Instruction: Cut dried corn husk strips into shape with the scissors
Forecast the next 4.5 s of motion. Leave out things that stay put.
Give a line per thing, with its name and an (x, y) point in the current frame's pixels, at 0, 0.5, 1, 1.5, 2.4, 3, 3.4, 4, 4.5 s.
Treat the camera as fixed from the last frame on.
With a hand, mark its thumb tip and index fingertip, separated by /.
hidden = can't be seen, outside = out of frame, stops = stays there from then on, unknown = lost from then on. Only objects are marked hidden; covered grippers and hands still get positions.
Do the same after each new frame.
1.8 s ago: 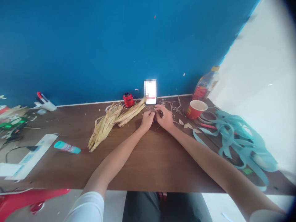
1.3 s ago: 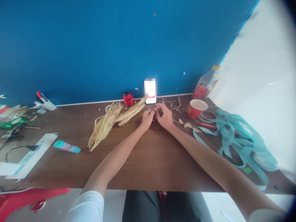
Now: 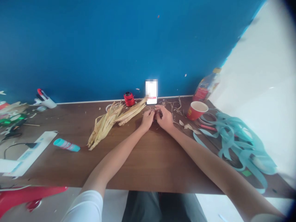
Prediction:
small corn husk piece: (154, 109) (155, 109) (154, 109) (154, 109) (155, 111) (149, 116) (144, 119) (144, 119) hidden
broad dried corn husk: hidden hidden hidden hidden hidden hidden hidden (136, 103) (151, 109)
long narrow dried corn husk: (133, 110) (133, 110) (133, 110) (133, 110) (133, 110) (133, 110) (134, 109) (135, 108) (149, 111)
left hand: (155, 110)/(155, 115) (156, 110)/(156, 115) (156, 110)/(157, 113) (155, 111)/(154, 115) (152, 114)/(155, 112) (149, 112)/(151, 107) (134, 110)/(133, 108) (141, 109)/(140, 109) (153, 114)/(154, 113)
right hand: (158, 113)/(155, 107) (159, 112)/(155, 107) (158, 112)/(155, 107) (157, 113)/(153, 109) (168, 115)/(165, 115) (160, 117)/(157, 114) (160, 118)/(156, 113) (158, 115)/(155, 111) (152, 110)/(156, 107)

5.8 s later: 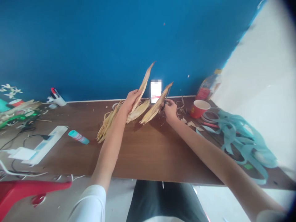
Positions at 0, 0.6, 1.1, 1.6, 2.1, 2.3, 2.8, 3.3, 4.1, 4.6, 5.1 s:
black-handled scissors: (166, 104) (165, 102) (165, 108) (174, 105) (169, 109) (165, 113) (167, 113) (166, 115) (168, 116) (166, 104) (161, 107)
broad dried corn husk: (156, 107) (151, 104) (157, 112) (166, 105) (159, 97) (151, 96) (154, 95) (160, 97) (158, 94) (163, 98) (151, 98)
right hand: (161, 103)/(163, 99) (160, 103)/(161, 102) (161, 113)/(163, 108) (168, 107)/(171, 103) (165, 108)/(167, 105) (160, 114)/(162, 111) (162, 115)/(164, 114) (162, 119)/(162, 117) (166, 118)/(166, 117) (162, 106)/(166, 100) (160, 111)/(159, 106)

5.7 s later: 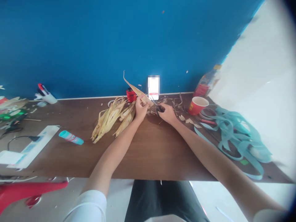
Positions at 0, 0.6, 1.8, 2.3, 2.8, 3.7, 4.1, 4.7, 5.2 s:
broad dried corn husk: (141, 96) (139, 97) (143, 96) (144, 96) (145, 97) (147, 96) (148, 96) stops

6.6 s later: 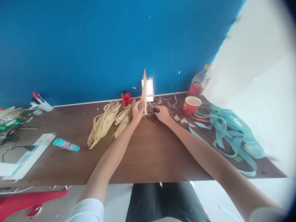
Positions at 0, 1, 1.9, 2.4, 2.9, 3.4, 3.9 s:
broad dried corn husk: (144, 97) (144, 97) (144, 101) (145, 104) (145, 104) (145, 104) hidden

